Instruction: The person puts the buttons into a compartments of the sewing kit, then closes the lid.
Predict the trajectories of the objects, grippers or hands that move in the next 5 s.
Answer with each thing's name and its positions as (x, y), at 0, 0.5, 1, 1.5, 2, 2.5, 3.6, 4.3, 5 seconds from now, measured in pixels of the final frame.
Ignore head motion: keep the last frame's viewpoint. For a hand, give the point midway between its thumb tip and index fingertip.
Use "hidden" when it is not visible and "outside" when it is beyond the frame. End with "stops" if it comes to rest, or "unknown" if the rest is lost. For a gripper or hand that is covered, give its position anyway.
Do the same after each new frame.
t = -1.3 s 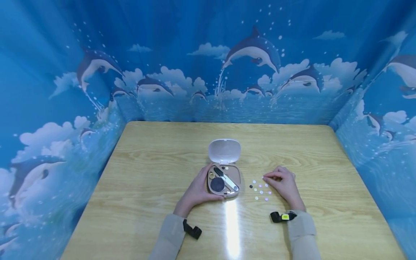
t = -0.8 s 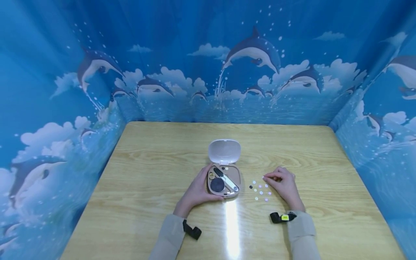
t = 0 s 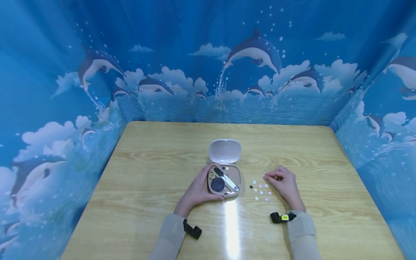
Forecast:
small white button: (264, 178) (264, 176) (261, 173) (254, 168) (244, 164) (235, 166) (230, 168) stops
right hand: (265, 177) (266, 175) (262, 173) (255, 168) (245, 166) (235, 168) (230, 169) (242, 165) (256, 171)

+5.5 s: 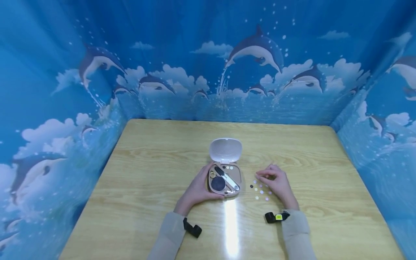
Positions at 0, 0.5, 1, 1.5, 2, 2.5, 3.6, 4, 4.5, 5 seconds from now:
small white button: (255, 181) (255, 181) (254, 180) (254, 180) (254, 179) (255, 177) (244, 168) (238, 168) (234, 167) (234, 167)
right hand: (257, 176) (256, 181) (255, 182) (255, 181) (256, 181) (256, 177) (245, 169) (238, 168) (235, 169) (235, 169)

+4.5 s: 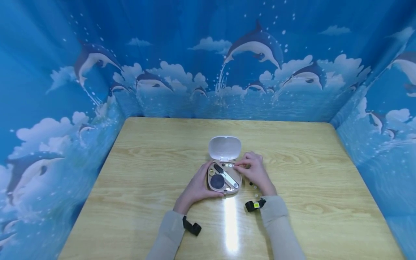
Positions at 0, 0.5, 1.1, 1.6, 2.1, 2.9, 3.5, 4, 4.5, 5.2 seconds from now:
right hand: (234, 167) (234, 167) (234, 167) (233, 167) (233, 167) (233, 167) (238, 164) (249, 167) (256, 172) (263, 180)

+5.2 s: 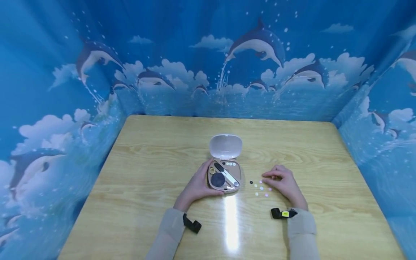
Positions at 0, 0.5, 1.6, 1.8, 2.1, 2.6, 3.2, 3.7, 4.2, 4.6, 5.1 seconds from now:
small pale white button: hidden hidden (265, 180) (265, 179) (265, 178) (266, 177) (266, 177) (265, 176) (262, 172) (255, 166) (244, 163)
right hand: (264, 179) (263, 179) (266, 180) (265, 179) (266, 179) (267, 178) (267, 178) (267, 177) (264, 174) (256, 168) (245, 164)

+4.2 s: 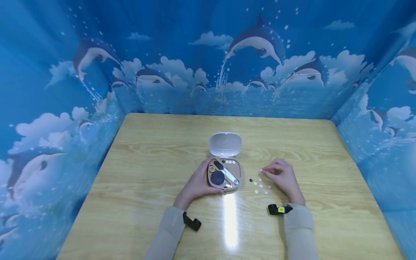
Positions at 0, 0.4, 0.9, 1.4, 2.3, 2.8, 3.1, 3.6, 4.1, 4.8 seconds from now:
small pale white button: (261, 170) (254, 164) (244, 161) (235, 162) (227, 164) stops
right hand: (263, 172) (256, 166) (244, 163) (234, 164) (227, 165) (227, 165) (230, 164) (242, 162) (251, 167) (251, 178)

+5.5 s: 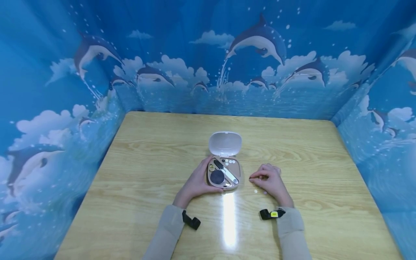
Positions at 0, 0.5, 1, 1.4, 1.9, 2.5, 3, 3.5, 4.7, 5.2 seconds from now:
small black button: (250, 179) (250, 178) (250, 177) (251, 176) (251, 175) (249, 171) (244, 166) (237, 162) (231, 163) (230, 164)
right hand: (250, 180) (250, 179) (251, 179) (251, 179) (252, 177) (250, 173) (246, 167) (237, 165) (230, 165) (234, 163)

